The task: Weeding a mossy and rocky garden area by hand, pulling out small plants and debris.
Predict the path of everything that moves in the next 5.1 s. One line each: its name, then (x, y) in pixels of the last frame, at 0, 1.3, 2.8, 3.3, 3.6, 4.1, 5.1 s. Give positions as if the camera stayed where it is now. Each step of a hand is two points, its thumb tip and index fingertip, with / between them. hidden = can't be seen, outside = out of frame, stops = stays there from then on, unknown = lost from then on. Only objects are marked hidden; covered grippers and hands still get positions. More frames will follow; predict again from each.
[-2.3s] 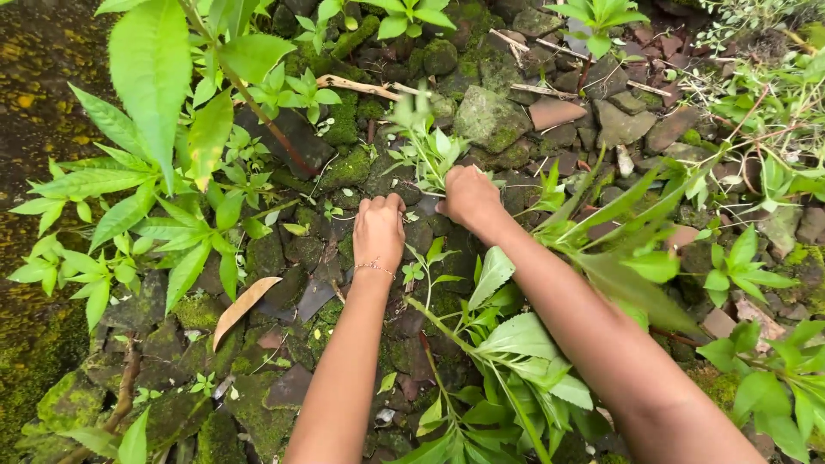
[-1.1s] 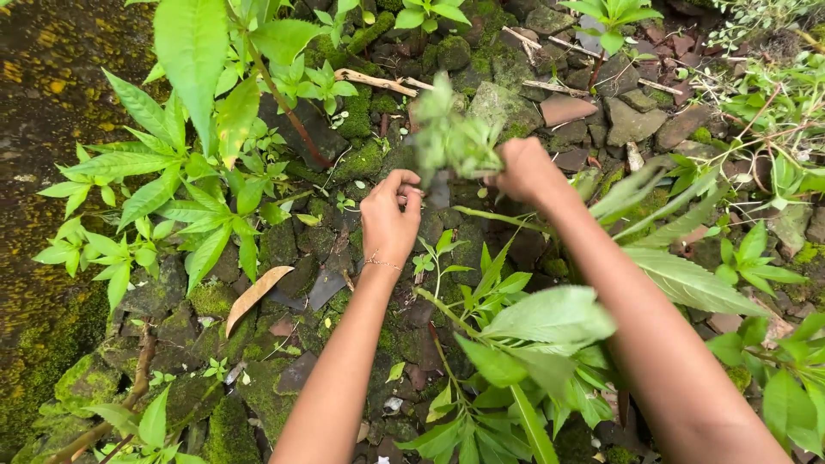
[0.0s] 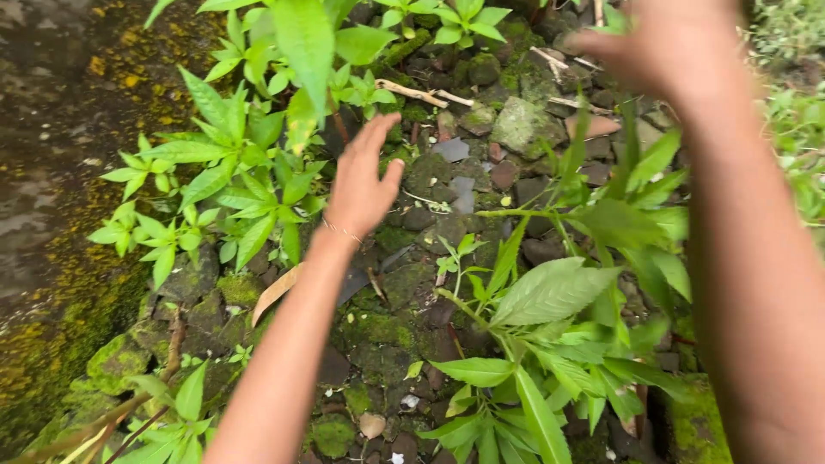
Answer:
bunch of leafy green weeds: (362, 93) (327, 69) (359, 79) (356, 109) (349, 100) (361, 39) (586, 5)
long-leaved plant with reddish stem: (309, 67) (190, 102) (169, 112) (176, 110) (169, 100) (165, 109) (56, 25)
left hand: (395, 159)/(396, 109) (345, 186)/(336, 142) (339, 194)/(335, 153) (338, 194)/(332, 153) (336, 194)/(335, 157) (340, 194)/(334, 154) (436, 154)/(446, 130)
right hand: (529, 45)/(566, 48) (345, 88)/(344, 103) (381, 114)/(373, 102) (376, 136)/(380, 116) (381, 120)/(379, 115) (378, 62)/(382, 60) (638, 45)/(632, 15)

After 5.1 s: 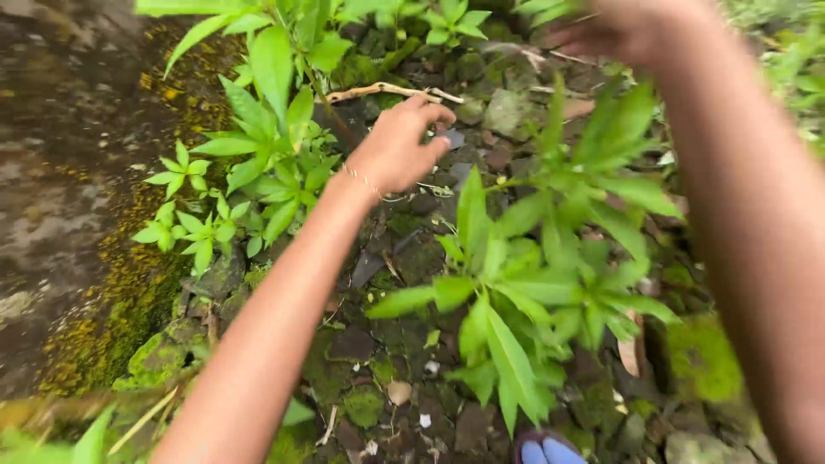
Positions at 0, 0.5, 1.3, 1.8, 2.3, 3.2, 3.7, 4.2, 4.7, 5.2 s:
tall yellow-stemmed plant with pink flowers: (116, 410) (116, 410) outside outside outside outside outside outside outside outside
left hand: (450, 134)/(455, 117) (318, 196)/(319, 151) outside outside outside outside outside outside outside outside
right hand: (598, 40)/(591, 18) outside (311, 332)/(311, 317) outside outside unknown

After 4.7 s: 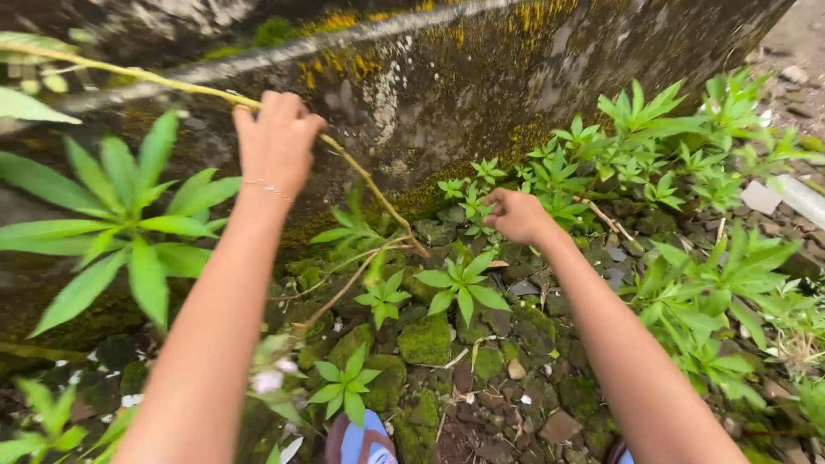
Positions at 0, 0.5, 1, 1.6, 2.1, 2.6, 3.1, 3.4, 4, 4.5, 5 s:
tall yellow-stemmed plant with pink flowers: (264, 108) (370, 122) (352, 132) (348, 165) (346, 171) (354, 185) (360, 182) (361, 181) (352, 184) (362, 181) (357, 180)
small bunch of green seedlings: (487, 170) (487, 170) (487, 170) (487, 170) (487, 170) (487, 170) (487, 170) (485, 173) (538, 162) (510, 179) (490, 171)
tiny green weed sprig: hidden hidden hidden hidden (513, 222) (500, 258) (507, 222) hidden hidden hidden hidden
left hand: (295, 128)/(305, 129) (445, 181)/(418, 192) (399, 165)/(415, 171) (398, 195)/(424, 188) (386, 211)/(431, 190) (395, 204)/(433, 194) (400, 202)/(443, 193) (403, 193)/(434, 189) (397, 199)/(433, 193) (414, 198)/(440, 189) (415, 198)/(436, 190)
right hand: (486, 222)/(485, 210) (512, 240)/(498, 235) (477, 246)/(485, 232) (495, 229)/(490, 220) (504, 225)/(505, 223) (496, 257)/(491, 248) (502, 218)/(503, 211) (478, 198)/(475, 192) (514, 198)/(515, 191) (479, 200)/(480, 198) (446, 215)/(452, 200)

